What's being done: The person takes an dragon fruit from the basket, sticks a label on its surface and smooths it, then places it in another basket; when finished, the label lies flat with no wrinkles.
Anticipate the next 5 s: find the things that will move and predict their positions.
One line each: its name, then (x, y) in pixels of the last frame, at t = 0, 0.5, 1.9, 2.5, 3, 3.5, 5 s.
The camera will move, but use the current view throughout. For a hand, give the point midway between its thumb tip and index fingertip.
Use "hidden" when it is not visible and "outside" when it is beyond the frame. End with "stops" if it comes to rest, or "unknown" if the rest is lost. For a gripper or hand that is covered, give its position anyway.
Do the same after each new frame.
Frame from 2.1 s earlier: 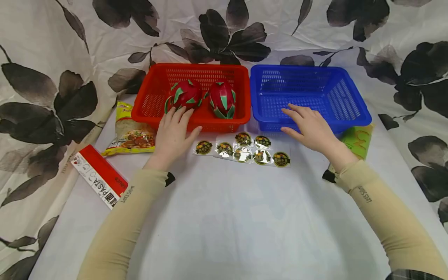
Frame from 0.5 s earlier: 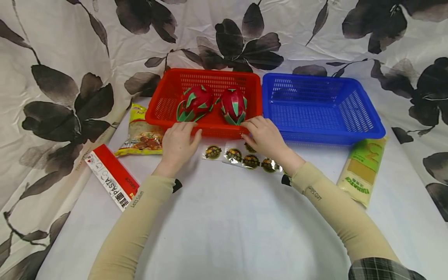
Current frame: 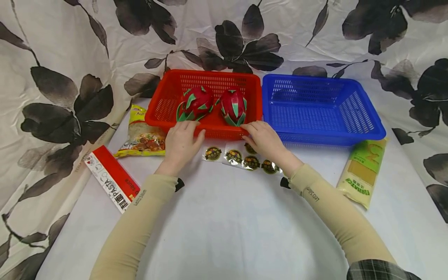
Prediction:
pink dragon fruit: (233, 106) (233, 106) (233, 106) (233, 106) (233, 106) (242, 109) (240, 98)
left hand: (195, 127) (195, 113) (216, 105) (227, 93) (235, 90) (236, 86) (237, 91)

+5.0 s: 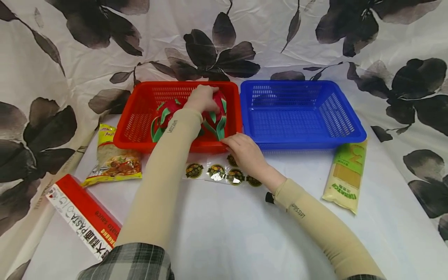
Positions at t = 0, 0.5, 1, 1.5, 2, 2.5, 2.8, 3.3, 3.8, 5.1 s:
pink dragon fruit: (215, 111) (210, 104) (205, 94) (211, 126) (213, 186) (220, 205) (223, 210) (226, 210) (231, 214) (233, 216)
left hand: (213, 101) (206, 93) (197, 84) (200, 112) (206, 175) (215, 195) (219, 204) (220, 208) (225, 216) (226, 215)

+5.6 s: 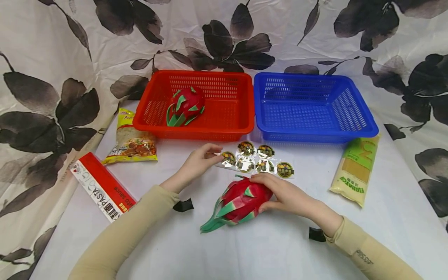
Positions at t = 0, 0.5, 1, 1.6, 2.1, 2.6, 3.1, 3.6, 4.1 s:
sheet of round stickers: (254, 160) (254, 161) (251, 162) (254, 163) (255, 162) (254, 162) (253, 161) (248, 165) (251, 177)
round black and gold sticker: (227, 159) (228, 160) (224, 162) (228, 164) (230, 164) (230, 165) (234, 166) (239, 170) (244, 173)
left hand: (217, 154) (214, 150) (211, 153) (215, 156) (217, 156) (217, 156) (221, 158) (226, 162) (229, 164)
right hand: (247, 195) (248, 197) (251, 201) (253, 196) (253, 190) (250, 186) (246, 179) (243, 167) (238, 168)

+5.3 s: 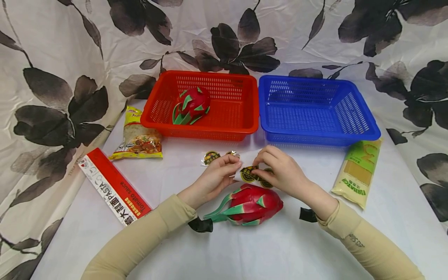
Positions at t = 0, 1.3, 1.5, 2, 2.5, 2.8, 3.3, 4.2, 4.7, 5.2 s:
sheet of round stickers: (261, 174) (256, 164) (255, 162) (255, 160) (253, 162) stops
round black and gold sticker: (249, 173) (251, 172) (253, 171) (257, 167) (260, 167) (262, 167) (263, 168) (264, 169) (266, 168) (268, 168)
left hand: (234, 163) (227, 157) (225, 156) (217, 156) (213, 156) (212, 157) (211, 159) (209, 156) (243, 189) (242, 201)
right hand: (247, 169) (253, 170) (256, 169) (261, 166) (264, 166) (265, 166) (267, 167) (268, 167) stops

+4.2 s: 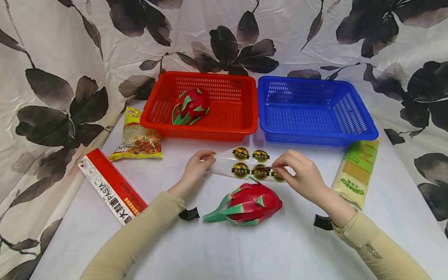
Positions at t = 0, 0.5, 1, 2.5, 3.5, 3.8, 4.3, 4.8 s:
pink dragon fruit: (251, 204) (252, 203) (253, 199) (248, 188) (240, 185) (241, 184) (244, 185) (244, 191)
round black and gold sticker: (263, 169) (265, 168) (267, 168) (259, 173) (256, 174) stops
left hand: (209, 156) (243, 189) (241, 201) (237, 187) (218, 175) (212, 180) (226, 180) (228, 183)
right hand: (267, 167) (268, 167) (270, 167) (263, 172) (261, 172) stops

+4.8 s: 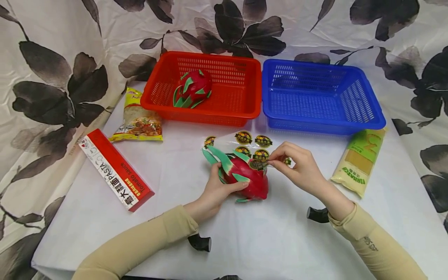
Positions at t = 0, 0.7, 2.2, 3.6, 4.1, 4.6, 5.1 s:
pink dragon fruit: (244, 178) (241, 165) (241, 156) (242, 155) (242, 149) (242, 147) (244, 146)
round black and gold sticker: (258, 164) (257, 166) (248, 174) (247, 168) (246, 159) stops
left hand: (228, 170) (225, 157) (232, 144) (230, 142) (224, 136) (225, 136) (225, 140)
right hand: (262, 162) (262, 163) (246, 167) (247, 150) (257, 143) (246, 151) (246, 151)

